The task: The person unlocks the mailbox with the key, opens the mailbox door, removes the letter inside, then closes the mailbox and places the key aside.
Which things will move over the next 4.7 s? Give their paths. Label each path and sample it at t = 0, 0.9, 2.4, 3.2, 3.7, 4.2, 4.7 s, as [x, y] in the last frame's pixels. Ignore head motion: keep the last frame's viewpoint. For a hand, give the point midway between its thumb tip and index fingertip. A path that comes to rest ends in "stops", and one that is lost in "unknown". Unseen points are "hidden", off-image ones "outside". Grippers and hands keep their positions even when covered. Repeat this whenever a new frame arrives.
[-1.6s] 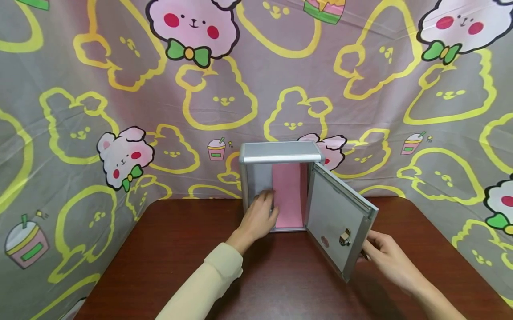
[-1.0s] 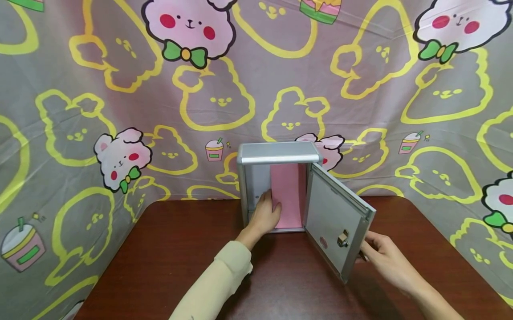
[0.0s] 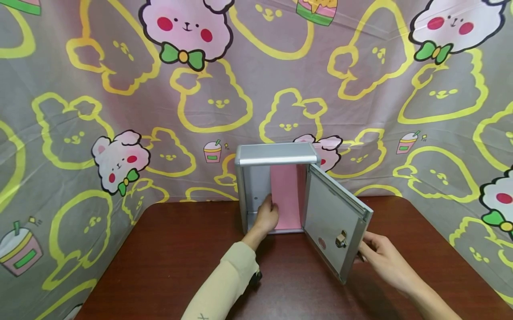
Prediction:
pink envelope: [285, 197] [283, 197] [285, 201] [285, 208] [284, 212] [280, 215] [274, 219]
left hand: [277, 199] [269, 195] [272, 204] [269, 216] [268, 219] [264, 219] [257, 221]

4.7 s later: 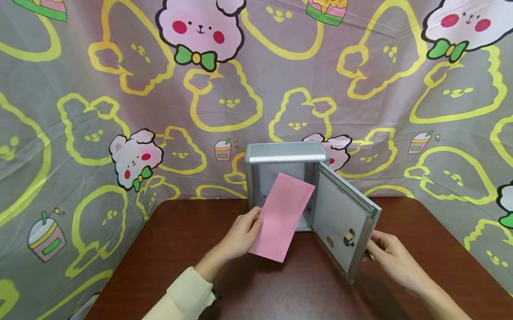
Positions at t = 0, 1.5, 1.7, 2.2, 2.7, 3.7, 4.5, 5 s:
pink envelope: [282, 217] [291, 246] [293, 250] [290, 255] stops
left hand: [265, 218] [276, 253] [281, 260] [286, 269] [288, 270] [287, 274] [282, 254] [270, 210]

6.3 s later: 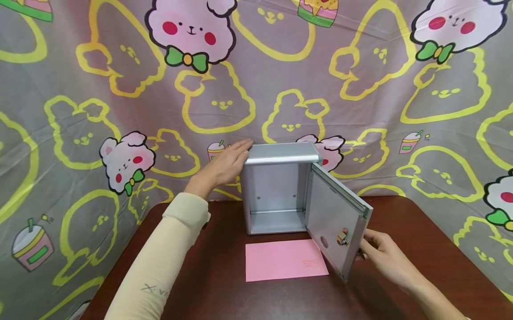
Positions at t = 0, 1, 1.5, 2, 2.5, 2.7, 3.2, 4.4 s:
silver mailbox door: [336, 220] [336, 220] [334, 220] [330, 221] [322, 221] [318, 222] [302, 222] [286, 211]
small black-headed key: hidden hidden hidden hidden hidden [333, 248] [304, 243] [275, 229]
right hand: [348, 236] [348, 236] [346, 236] [339, 241] [334, 249] [331, 251] [306, 250] [276, 239]

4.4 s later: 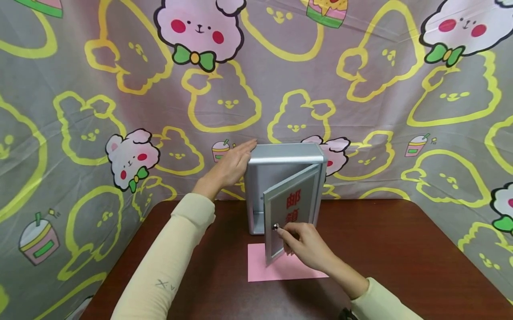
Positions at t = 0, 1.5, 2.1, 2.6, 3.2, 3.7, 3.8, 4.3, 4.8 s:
silver mailbox door: [291, 212] [285, 198] stops
small black-headed key: [279, 229] [265, 205] stops
right hand: [280, 239] [262, 215] [262, 213] [263, 214] [264, 214] [264, 213] [265, 212] [267, 208] [265, 208]

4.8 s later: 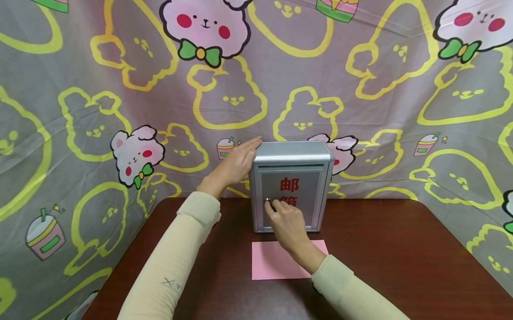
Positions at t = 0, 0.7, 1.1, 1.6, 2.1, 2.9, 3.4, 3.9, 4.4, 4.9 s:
small black-headed key: [270, 202] [270, 202] [271, 202] [271, 203] [270, 202] [271, 203] [271, 203] [279, 208] [291, 214] [329, 229]
right hand: [270, 206] [271, 207] [270, 206] [270, 206] [269, 206] [271, 206] [270, 209] [277, 213] [293, 217] [331, 235]

